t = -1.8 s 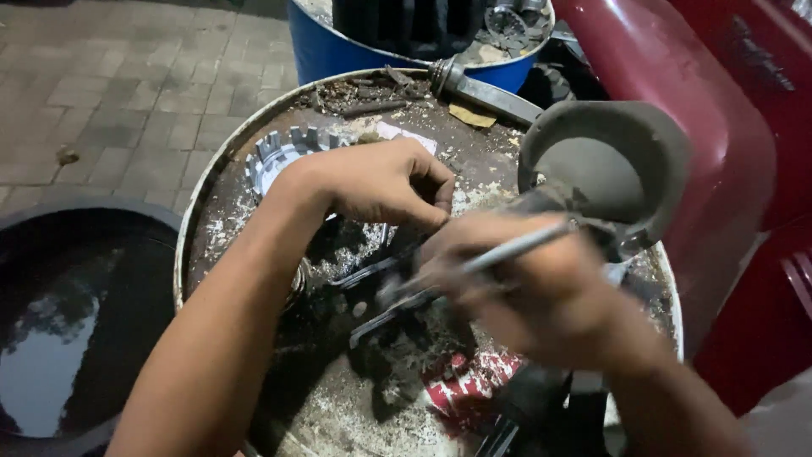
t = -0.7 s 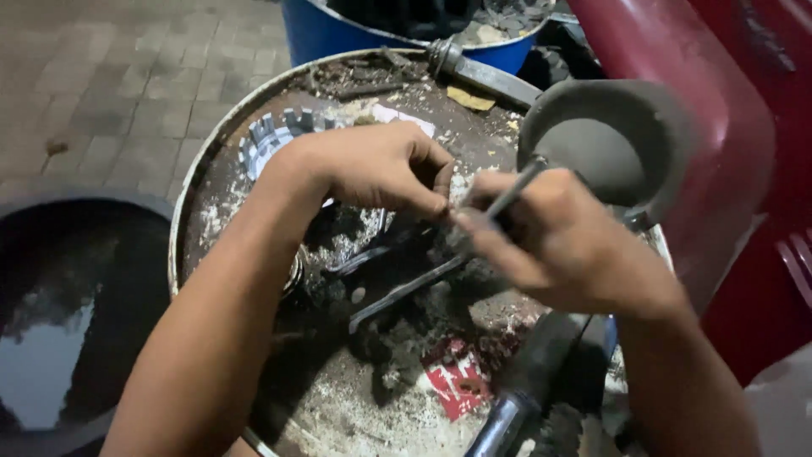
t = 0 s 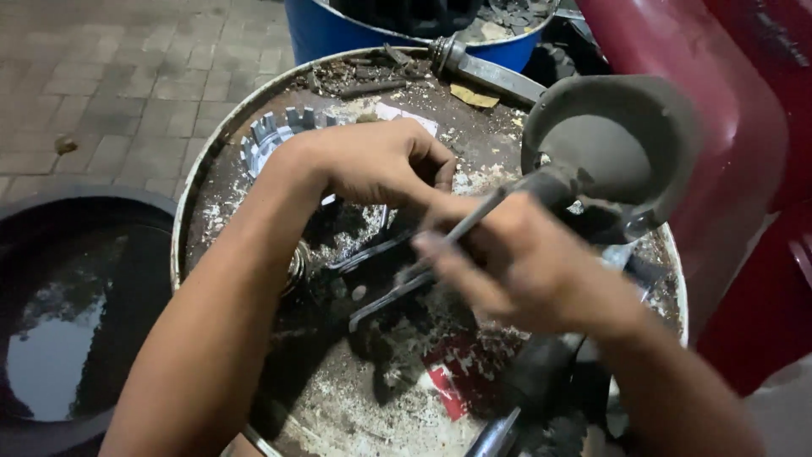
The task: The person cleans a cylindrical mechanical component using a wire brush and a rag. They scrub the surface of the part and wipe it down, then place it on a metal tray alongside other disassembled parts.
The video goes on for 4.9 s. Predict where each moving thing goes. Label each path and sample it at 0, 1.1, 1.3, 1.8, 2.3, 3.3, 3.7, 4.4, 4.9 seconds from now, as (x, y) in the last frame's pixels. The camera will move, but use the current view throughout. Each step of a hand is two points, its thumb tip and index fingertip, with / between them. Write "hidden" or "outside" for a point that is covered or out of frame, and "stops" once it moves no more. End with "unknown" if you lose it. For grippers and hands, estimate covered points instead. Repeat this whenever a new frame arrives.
thin metal scraper rod: (457, 234) (542, 195) (480, 252) (496, 243) (511, 221) (540, 174) (562, 157) (592, 160) (501, 240)
grey strut housing with spring seat: (527, 197) (509, 217) (496, 212) (490, 221) (492, 217) (494, 224) (496, 215) (511, 212) (523, 197)
left hand: (446, 215)/(430, 212) (450, 211)/(431, 210) (454, 203)/(424, 203) (455, 210)/(432, 204) (454, 212)/(447, 215) (459, 213)/(430, 208) (449, 198)/(408, 201) (437, 168)/(400, 179) (448, 173)/(418, 193)
right hand: (414, 255)/(418, 265) (498, 209)/(505, 222) (426, 265)/(430, 268) (444, 254)/(455, 264) (465, 223)/(454, 229) (499, 182)/(500, 199) (519, 167)/(516, 176) (540, 168)/(528, 181) (460, 261)/(450, 256)

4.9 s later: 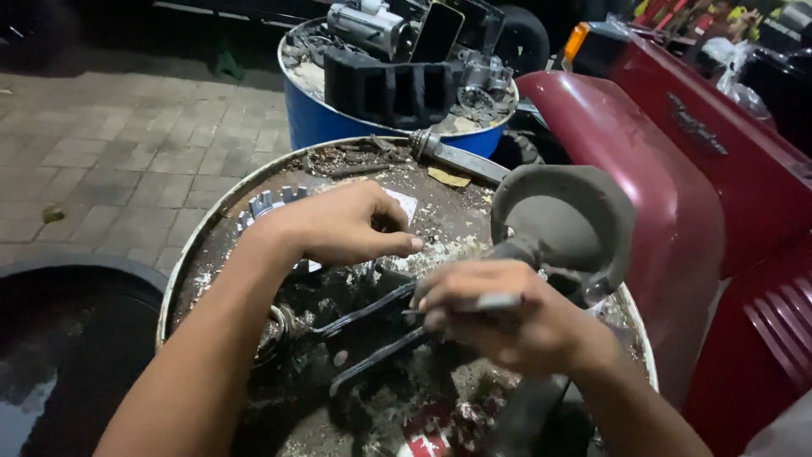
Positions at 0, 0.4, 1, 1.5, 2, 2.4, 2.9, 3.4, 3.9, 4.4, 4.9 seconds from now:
thin metal scraper rod: (467, 305) (466, 300) (487, 298) (468, 302) (461, 282) (422, 357) (438, 307) (485, 251) (534, 348) (518, 351) (515, 373)
grey strut housing with spring seat: (488, 267) (477, 265) (477, 257) (467, 254) (458, 252) (451, 266) (447, 267) (460, 283) (475, 279) stops
left hand: (422, 245)/(396, 262) (427, 248)/(376, 262) (427, 272)/(406, 288) (407, 275)/(395, 288) (415, 273)/(391, 287) (423, 282)/(382, 288) (409, 280)/(367, 275) (423, 285)/(402, 295) stops
right hand: (431, 324)/(423, 319) (442, 314)/(435, 310) (451, 307)/(445, 312) (424, 322)/(414, 317) (425, 291)/(412, 282) (361, 364)/(369, 355) (406, 304)/(396, 323) (457, 257)/(461, 269) (468, 379)/(487, 344) (456, 351)/(477, 358) (450, 379)/(458, 359)

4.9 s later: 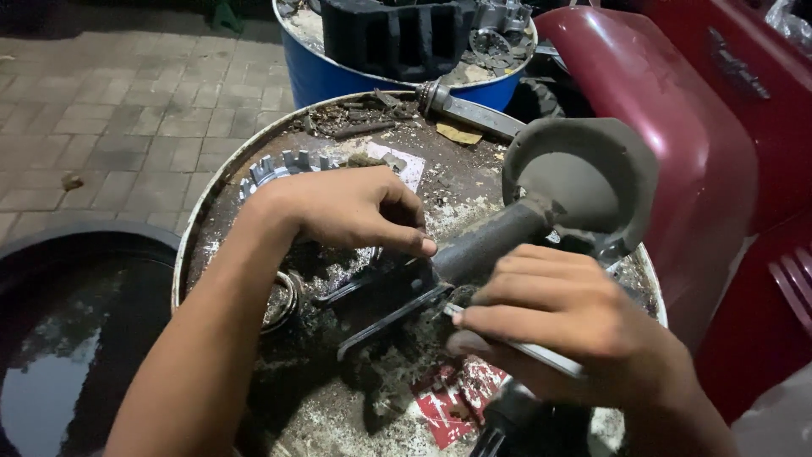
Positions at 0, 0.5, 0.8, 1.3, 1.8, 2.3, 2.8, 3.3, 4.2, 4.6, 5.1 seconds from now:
thin metal scraper rod: (518, 343) (493, 376) (518, 337) (518, 283) (516, 291) (573, 238) (554, 230) (529, 216) (512, 240) (536, 237) (522, 252)
right hand: (451, 348)/(460, 329) (491, 415)/(450, 356) (485, 355)/(455, 320) (480, 288)/(508, 298) (482, 294)/(509, 313) (527, 249)/(526, 263) (507, 234)/(483, 241) (489, 200)/(476, 214) (482, 232)/(467, 231) (500, 232)/(485, 238) (480, 249)/(461, 262)

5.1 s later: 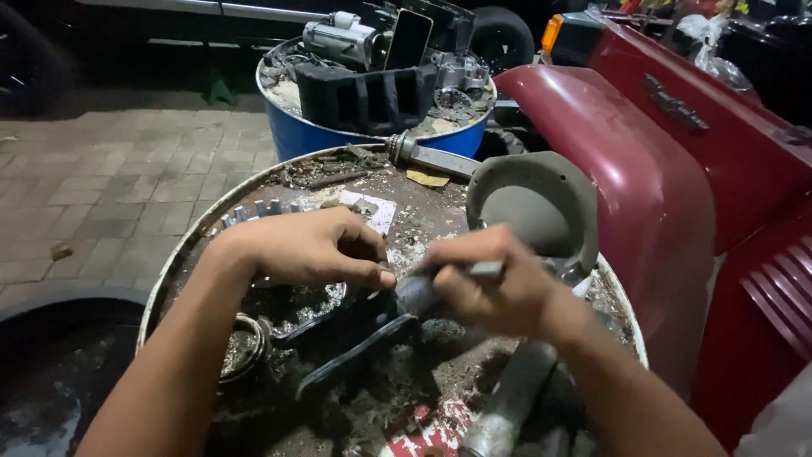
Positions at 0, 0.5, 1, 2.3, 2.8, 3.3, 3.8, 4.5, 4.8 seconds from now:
thin metal scraper rod: (463, 270) (451, 301) (468, 269) (469, 301) (464, 352) stops
wooden wire brush: hidden hidden hidden hidden outside outside (466, 277) (449, 353) (472, 306)
left hand: (388, 277)/(379, 292) (388, 281)/(380, 293) (389, 275)/(381, 290) (386, 280)/(383, 295) (393, 288)/(379, 302) (391, 286)/(362, 300) (390, 286)/(357, 295) stops
right hand: (433, 275)/(419, 291) (441, 271)/(405, 264) (442, 268)/(418, 261) (461, 278)/(425, 268) (482, 369)/(486, 316) outside/(547, 425) (508, 330)/(502, 263) (414, 398)/(458, 393) (439, 403)/(508, 361)

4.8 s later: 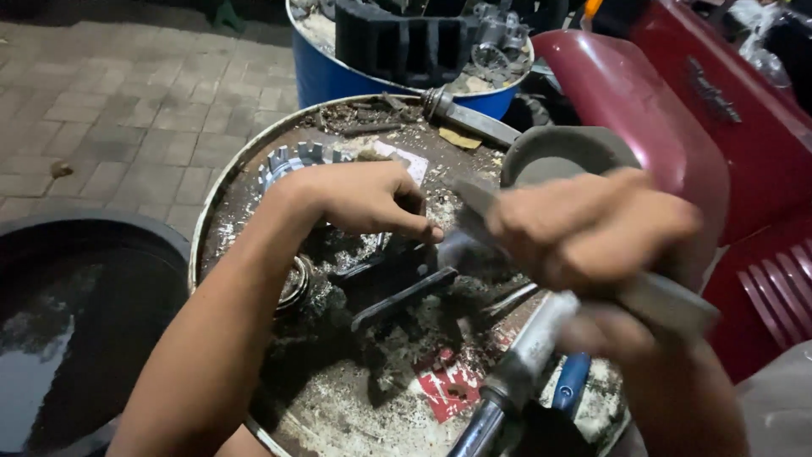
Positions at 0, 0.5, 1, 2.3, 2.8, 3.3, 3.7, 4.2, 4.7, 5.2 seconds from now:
wooden wire brush: (577, 260) (523, 275) (505, 200) (499, 309) (492, 339) (538, 308) (461, 374) (424, 359) stops
blue-handled paintbrush: (572, 374) (572, 374) (572, 374) (572, 374) (572, 374) (572, 374) (572, 374) (576, 362) (624, 283) (555, 280)
grey strut housing with spring seat: (476, 241) (474, 237) (474, 235) (490, 226) (482, 235) (485, 237) (483, 238) (494, 240) stops
left hand: (428, 231)/(404, 242) (435, 234)/(419, 245) (438, 233)/(414, 245) (427, 237)/(407, 242) (435, 237)/(410, 246) (434, 236)/(417, 249) (433, 240)/(409, 244) (441, 238)/(421, 249) (441, 240)/(416, 251) (431, 236)/(426, 247)
right hand: (543, 334)/(582, 311) (495, 263)/(533, 276) (449, 252)/(475, 264) (478, 323)/(501, 339) (485, 396)/(491, 398) (491, 376)/(528, 382) outside/(437, 422) (596, 393)/(563, 353) (609, 289)/(626, 265) (589, 259)/(611, 259)

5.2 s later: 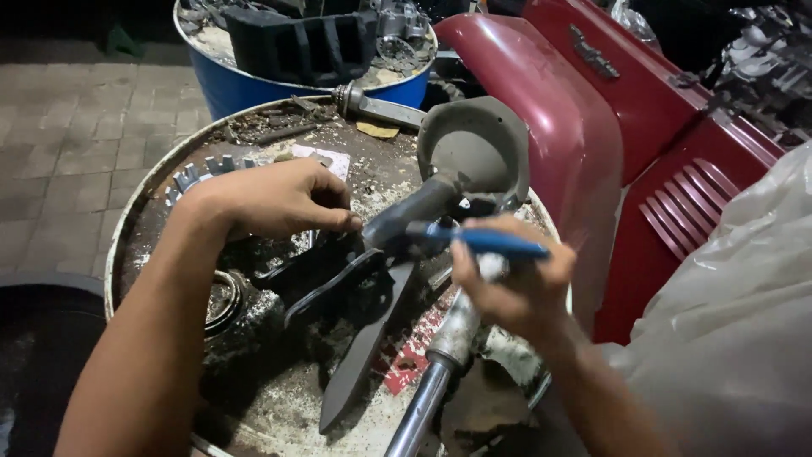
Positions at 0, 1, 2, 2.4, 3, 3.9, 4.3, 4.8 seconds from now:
blue-handled paintbrush: (463, 239) (446, 96) (413, 90) (472, 99) (535, 122) (548, 226) (510, 235) (491, 164)
right hand: (485, 213)/(502, 209) (416, 110)/(425, 114) (399, 118)/(415, 118) (452, 100)/(468, 92) (515, 126)/(528, 120) (526, 227)/(532, 234) (501, 244)/(511, 234) (476, 169)/(487, 160)

